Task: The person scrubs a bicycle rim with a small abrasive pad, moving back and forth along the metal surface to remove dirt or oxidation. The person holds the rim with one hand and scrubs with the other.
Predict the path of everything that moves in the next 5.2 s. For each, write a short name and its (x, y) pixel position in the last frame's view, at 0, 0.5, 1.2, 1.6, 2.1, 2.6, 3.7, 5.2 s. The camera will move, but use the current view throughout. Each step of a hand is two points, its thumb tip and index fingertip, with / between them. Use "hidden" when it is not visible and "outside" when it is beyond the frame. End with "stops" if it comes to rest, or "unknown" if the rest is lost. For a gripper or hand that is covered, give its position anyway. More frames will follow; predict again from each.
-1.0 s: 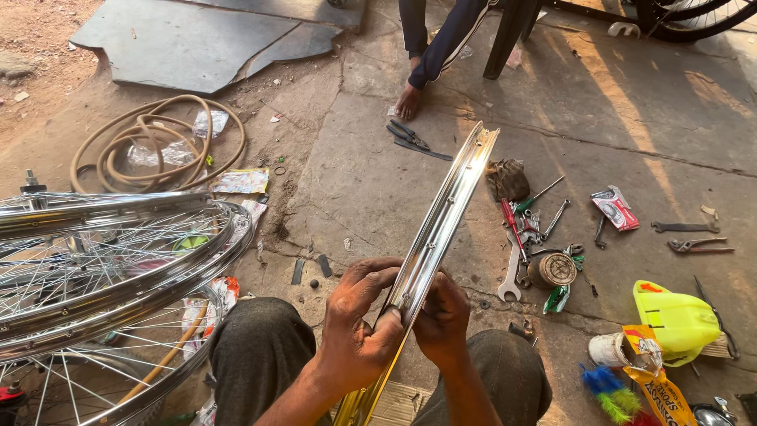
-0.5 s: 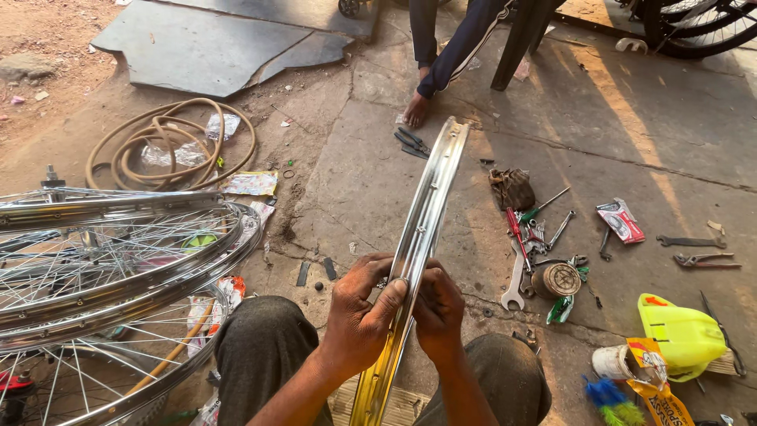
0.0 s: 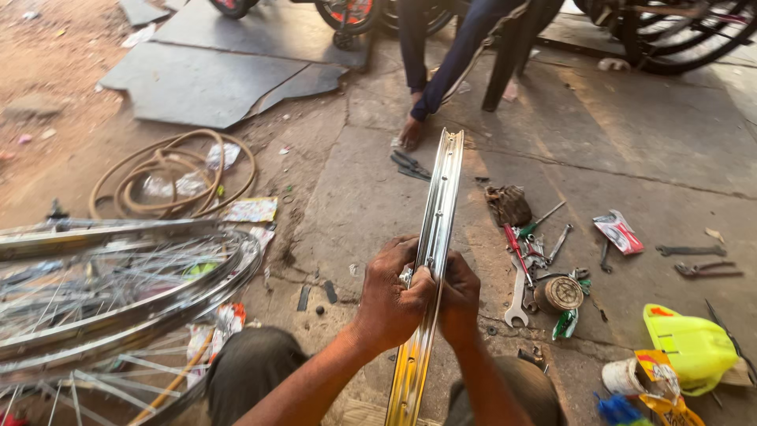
shiny chrome bicycle wheel rim: (429, 278) (444, 248) (435, 257) (419, 271) (403, 294) (411, 278) (401, 276) (427, 268)
left hand: (419, 271)/(430, 246) (437, 275)/(440, 235) (427, 270)/(429, 263) (413, 276)/(412, 258) (404, 279)/(408, 258) (406, 281)/(408, 258) (409, 303)/(404, 285) (440, 299)/(425, 276)
right hand: (431, 270)/(429, 263) (442, 265)/(439, 255) (429, 279)/(423, 276) (418, 295)/(415, 290) (412, 306)/(408, 280) (403, 304)/(404, 278) (409, 287)/(411, 286) (400, 284)/(405, 282)

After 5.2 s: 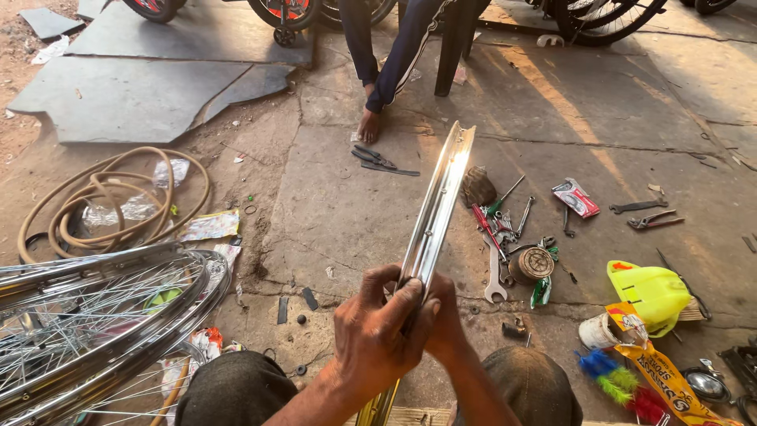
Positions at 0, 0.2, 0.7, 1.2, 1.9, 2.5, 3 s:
left hand: (434, 303)/(416, 282) (430, 305)/(414, 283) (429, 306)/(414, 283) (427, 305)/(411, 285) (422, 299)/(406, 285) (438, 311)/(420, 296) (429, 306)/(411, 290)
right hand: (390, 291)/(395, 288) (434, 307)/(429, 292) (423, 306)/(425, 294) (435, 304)/(432, 288) (410, 315)/(410, 302) (417, 282)/(420, 275) (412, 308)/(423, 281)

